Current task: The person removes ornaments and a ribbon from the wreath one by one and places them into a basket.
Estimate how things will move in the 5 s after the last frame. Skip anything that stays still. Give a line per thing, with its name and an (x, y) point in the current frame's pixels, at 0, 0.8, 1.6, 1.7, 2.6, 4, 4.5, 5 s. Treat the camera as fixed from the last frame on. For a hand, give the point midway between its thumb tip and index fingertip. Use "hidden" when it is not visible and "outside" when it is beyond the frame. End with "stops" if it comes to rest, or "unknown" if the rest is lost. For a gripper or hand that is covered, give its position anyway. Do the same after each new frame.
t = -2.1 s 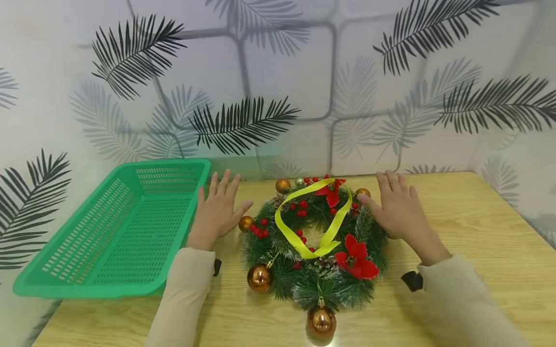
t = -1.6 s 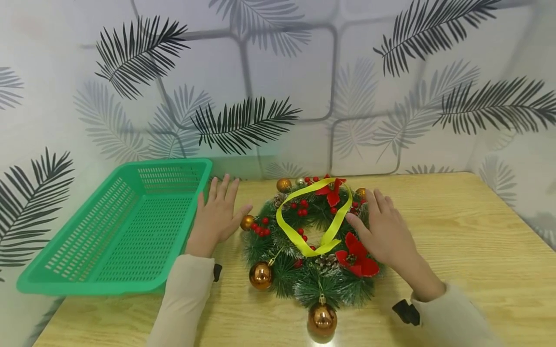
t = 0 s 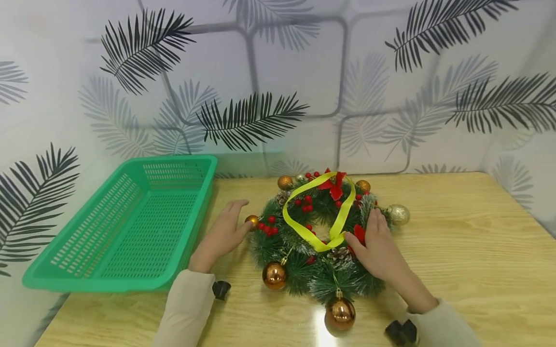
small orange ball ornament: (252, 222) (253, 228) (252, 229) (252, 228) (254, 218) (251, 214) (237, 209) (224, 209)
tiny shiny gold ball ornament: (301, 178) (287, 179) stops
left hand: (255, 208) (261, 217) (262, 225) (262, 225) (265, 215) (263, 210) (248, 204) (234, 205)
right hand: (355, 217) (351, 204) (352, 199) (351, 199) unknown

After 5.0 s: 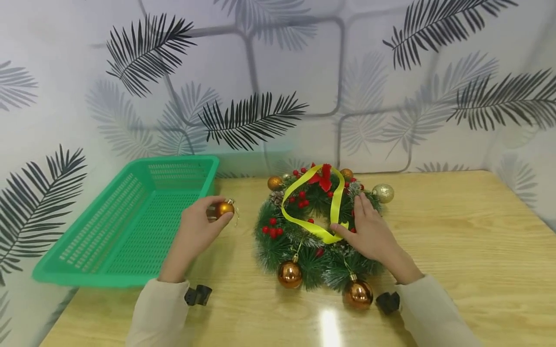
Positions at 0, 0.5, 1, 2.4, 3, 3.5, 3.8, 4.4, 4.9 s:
small orange ball ornament: (225, 209) (201, 205) (178, 201) (166, 191) (170, 199) (170, 201) hidden hidden hidden
left hand: (235, 205) (214, 201) (193, 199) (183, 190) (185, 198) (187, 200) (186, 198) (188, 187) (200, 177)

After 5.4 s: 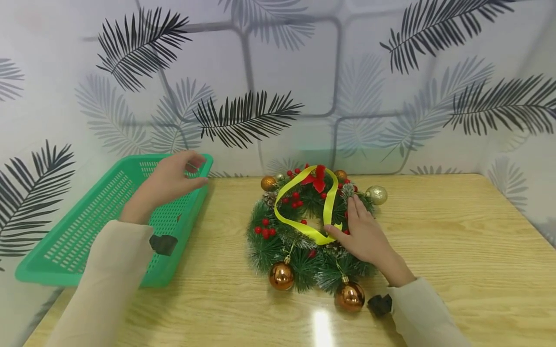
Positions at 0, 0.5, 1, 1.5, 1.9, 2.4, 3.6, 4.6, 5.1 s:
small orange ball ornament: (268, 184) (268, 184) (268, 184) (268, 184) (268, 186) (264, 187) (251, 192) (249, 194) (247, 197)
tiny shiny gold ball ornament: (280, 178) (280, 178) (280, 178) (280, 178) (279, 180) (273, 180) hidden (258, 187) (254, 191)
left hand: (215, 172) (234, 181) (243, 190) (248, 194) (245, 196) (250, 193) (256, 185) (255, 189) (251, 191)
right hand: (336, 209) (338, 206) (347, 209) (342, 213) (336, 217) (337, 216) unknown

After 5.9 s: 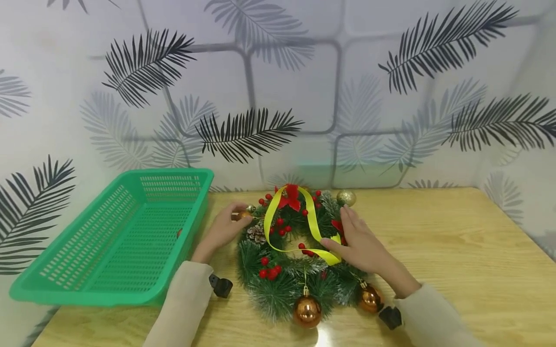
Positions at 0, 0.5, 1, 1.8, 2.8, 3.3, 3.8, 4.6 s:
small orange ball ornament: (238, 215) (242, 215) (240, 219) (241, 218) (247, 209) (247, 205) (249, 197) (223, 191)
left hand: (254, 208) (253, 209) (253, 212) (251, 212) (258, 204) (258, 202) (258, 193) (234, 189)

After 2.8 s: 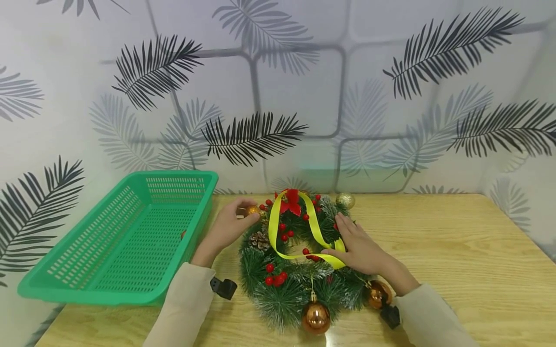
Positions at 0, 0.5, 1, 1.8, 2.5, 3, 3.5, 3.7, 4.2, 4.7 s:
small orange ball ornament: (251, 211) (251, 208) (253, 200) (227, 193) (195, 198) (176, 194) (163, 195) (160, 196) (167, 212) (180, 230)
left hand: (261, 207) (262, 204) (262, 195) (238, 191) (209, 194) (192, 191) (179, 189) (177, 191) (180, 199) (183, 201)

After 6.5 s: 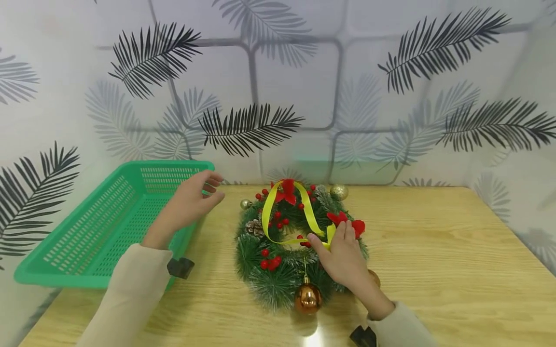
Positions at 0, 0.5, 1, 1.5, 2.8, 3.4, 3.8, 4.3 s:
tiny shiny gold ball ornament: (246, 204) (246, 204) (246, 204) (245, 205) hidden (231, 224) stops
left hand: (230, 186) (245, 192) (249, 201) (248, 203) (241, 209) (244, 217) stops

